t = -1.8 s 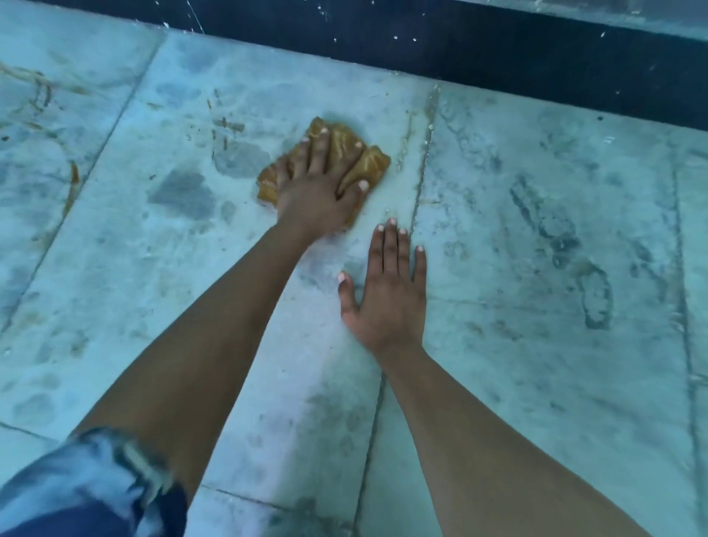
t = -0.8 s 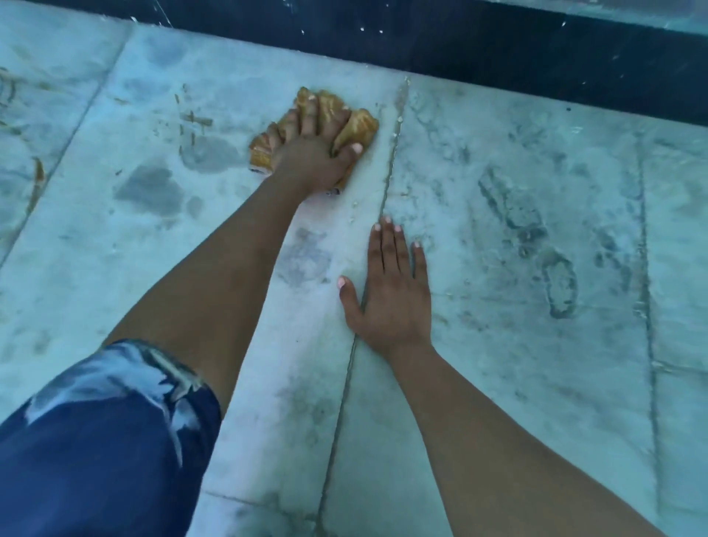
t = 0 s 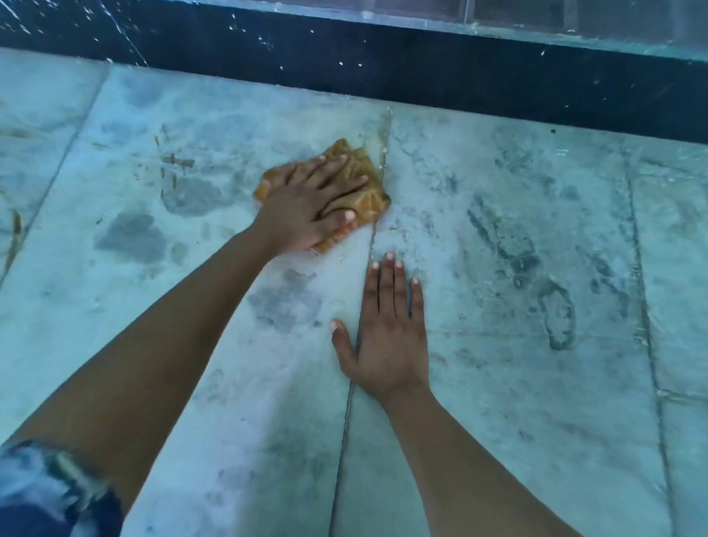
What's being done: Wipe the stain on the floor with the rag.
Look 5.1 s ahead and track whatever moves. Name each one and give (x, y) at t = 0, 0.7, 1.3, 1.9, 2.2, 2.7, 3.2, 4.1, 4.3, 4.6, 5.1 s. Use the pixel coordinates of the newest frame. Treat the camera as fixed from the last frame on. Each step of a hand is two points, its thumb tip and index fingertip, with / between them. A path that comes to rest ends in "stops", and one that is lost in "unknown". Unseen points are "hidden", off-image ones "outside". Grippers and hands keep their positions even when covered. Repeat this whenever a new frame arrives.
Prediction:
folded yellow-brown rag: (324, 194) (267, 189) (246, 192) (229, 221) (142, 175) (116, 218) (92, 251) (72, 414) outside hidden outside
left hand: (354, 213)/(364, 177) (306, 190)/(297, 155) (285, 192)/(272, 157) (263, 207)/(236, 179) (169, 157)/(144, 138) (138, 204)/(122, 186) (116, 238)/(106, 218) (7, 414)/(55, 384) outside unknown
right hand: (339, 314)/(381, 264) (338, 312)/(388, 264) (339, 313)/(386, 262) (339, 314)/(375, 262) (338, 313)/(376, 262) (338, 315)/(375, 262) (336, 317)/(373, 262) (236, 410)/(258, 342) (70, 447)/(84, 357) outside outside

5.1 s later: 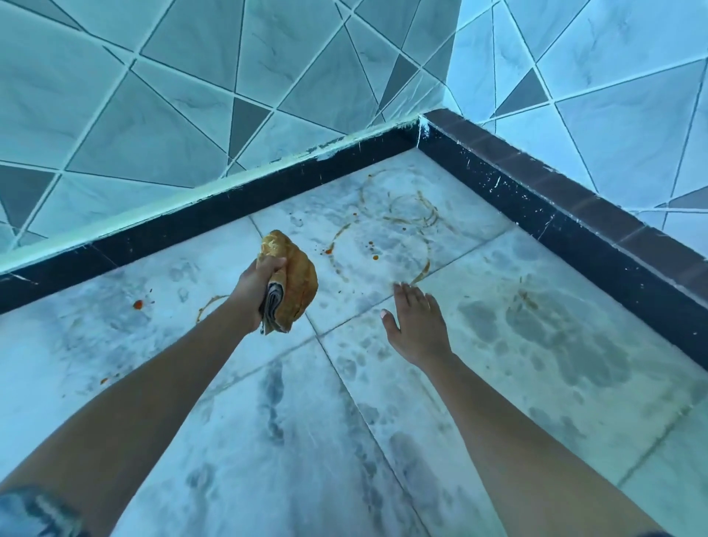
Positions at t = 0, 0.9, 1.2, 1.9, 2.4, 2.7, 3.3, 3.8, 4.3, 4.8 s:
folded yellow-brown rag: (287, 281) (342, 292) (330, 284) (346, 272) (333, 258) (318, 266) (343, 264) (344, 268) (332, 270) (358, 263)
left hand: (284, 259)/(286, 265) (365, 310)/(369, 291) (352, 297)/(350, 278) (366, 285)/(369, 267) (352, 266)/(352, 250) (342, 270)/(335, 254) (366, 267)/(362, 250) (363, 277)/(365, 259) (348, 275)/(351, 259) (371, 275)/(377, 257)
right hand: (385, 308)/(397, 278) (377, 315)/(395, 299) (377, 313)/(397, 297) (377, 313)/(397, 297) (377, 312)/(397, 295) (377, 312)/(397, 296) (377, 312)/(397, 297) (377, 312)/(396, 295) (394, 293)/(415, 275) (399, 292)/(420, 279)

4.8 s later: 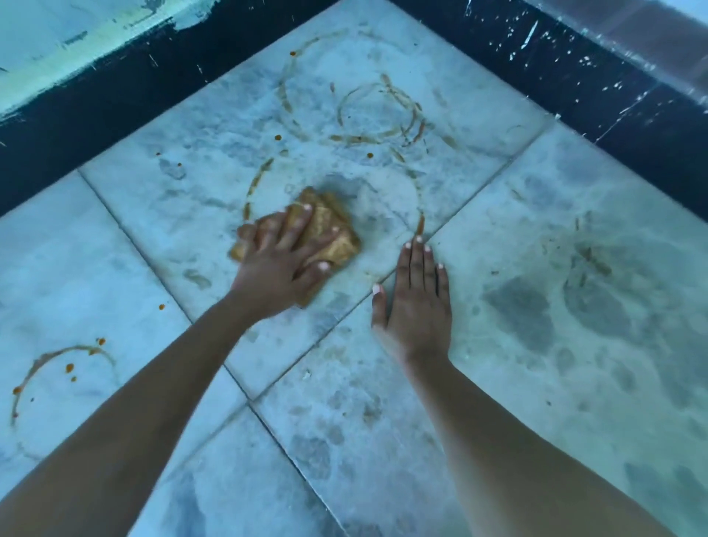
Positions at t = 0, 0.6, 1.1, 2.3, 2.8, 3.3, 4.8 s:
folded yellow-brown rag: (299, 244) (277, 201) (331, 173) (345, 79) (320, 76) (294, 72) (280, 205)
left hand: (327, 264)/(332, 223) (311, 205)/(308, 175) (363, 182)/(362, 154) (366, 78)/(356, 59) unknown
right hand: (381, 283)/(413, 248) (381, 283)/(413, 248) (381, 285)/(412, 250) (378, 284)/(407, 249) (377, 281)/(411, 239) (380, 283)/(408, 247) (355, 210)/(378, 176)

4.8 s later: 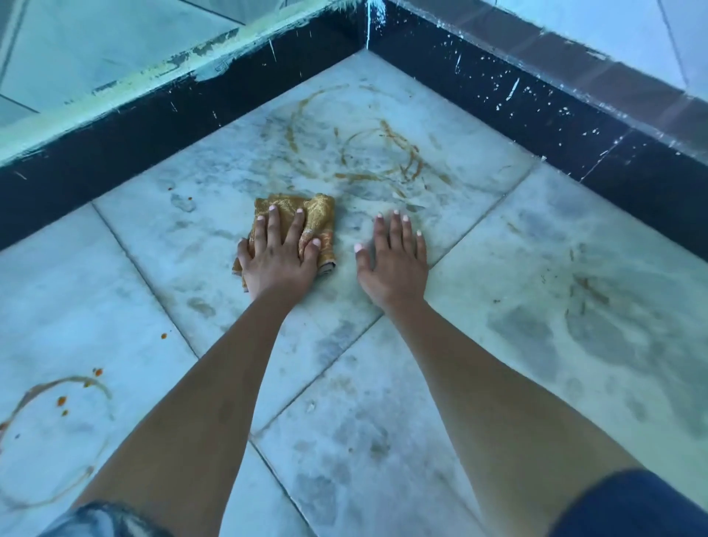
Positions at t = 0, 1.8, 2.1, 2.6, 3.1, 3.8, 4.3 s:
folded yellow-brown rag: (288, 237) (321, 138) (286, 128) (254, 178) (236, 213) (186, 263) (235, 310)
left hand: (310, 238)/(297, 208) (352, 135)/(322, 117) (307, 126)/(290, 110) (272, 175)/(260, 153) (260, 212)/(247, 187) (209, 262)/(197, 234) (280, 333)/(255, 279)
right hand: (361, 242)/(382, 210) (354, 230)/(372, 201) stops

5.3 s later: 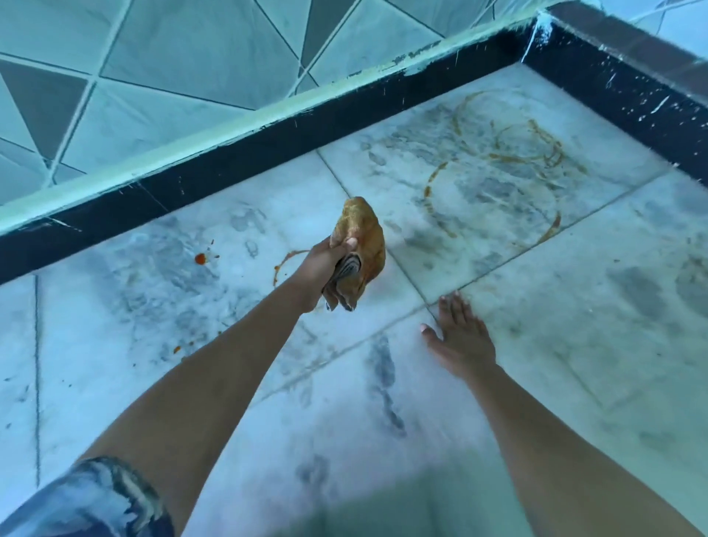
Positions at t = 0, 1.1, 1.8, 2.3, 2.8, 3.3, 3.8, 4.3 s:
folded yellow-brown rag: (356, 252) (322, 304) (311, 254) (338, 238) (316, 235) (300, 241) (277, 261) (249, 263)
left hand: (353, 240)/(356, 245) (336, 333)/(348, 301) (335, 259)/(340, 238) (359, 246)/(362, 224) (340, 243)/(339, 215) (324, 253)/(326, 225) (294, 275)/(307, 252) (270, 268)/(275, 246)
right hand: (425, 322)/(444, 293) (372, 325)/(403, 302) (369, 336)/(403, 317) (370, 334)/(403, 317) (369, 333)/(403, 317) (368, 333)/(402, 315) (365, 332)/(403, 313) (301, 331)/(335, 314)

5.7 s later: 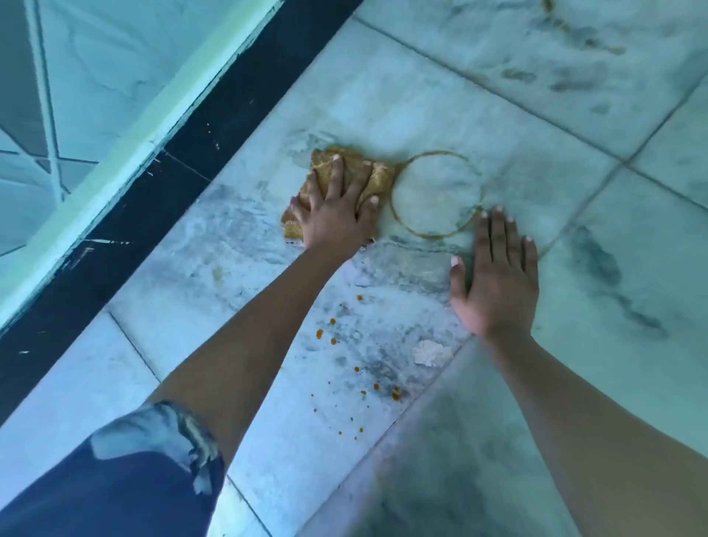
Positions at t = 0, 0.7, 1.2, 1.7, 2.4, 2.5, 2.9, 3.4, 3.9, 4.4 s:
folded yellow-brown rag: (338, 198) (266, 204) (274, 187) (281, 190) (378, 253) (332, 280) (342, 301) (314, 324) (329, 292) (250, 341)
left hand: (372, 196)/(364, 165) (295, 193)/(284, 168) (316, 189)/(300, 157) (316, 196)/(308, 162) (389, 287)/(422, 258) (336, 312)/(373, 288) (369, 334)/(385, 292) (344, 353)/(348, 307) (360, 310)/(364, 270) (283, 335)/(270, 302)
right hand: (459, 257)/(488, 217) (457, 261)/(486, 214) (446, 275)/(471, 233) (446, 275)/(470, 233) (448, 278)/(471, 231) (448, 278)/(471, 231) (438, 295)/(456, 254) (420, 313)/(433, 267) stops

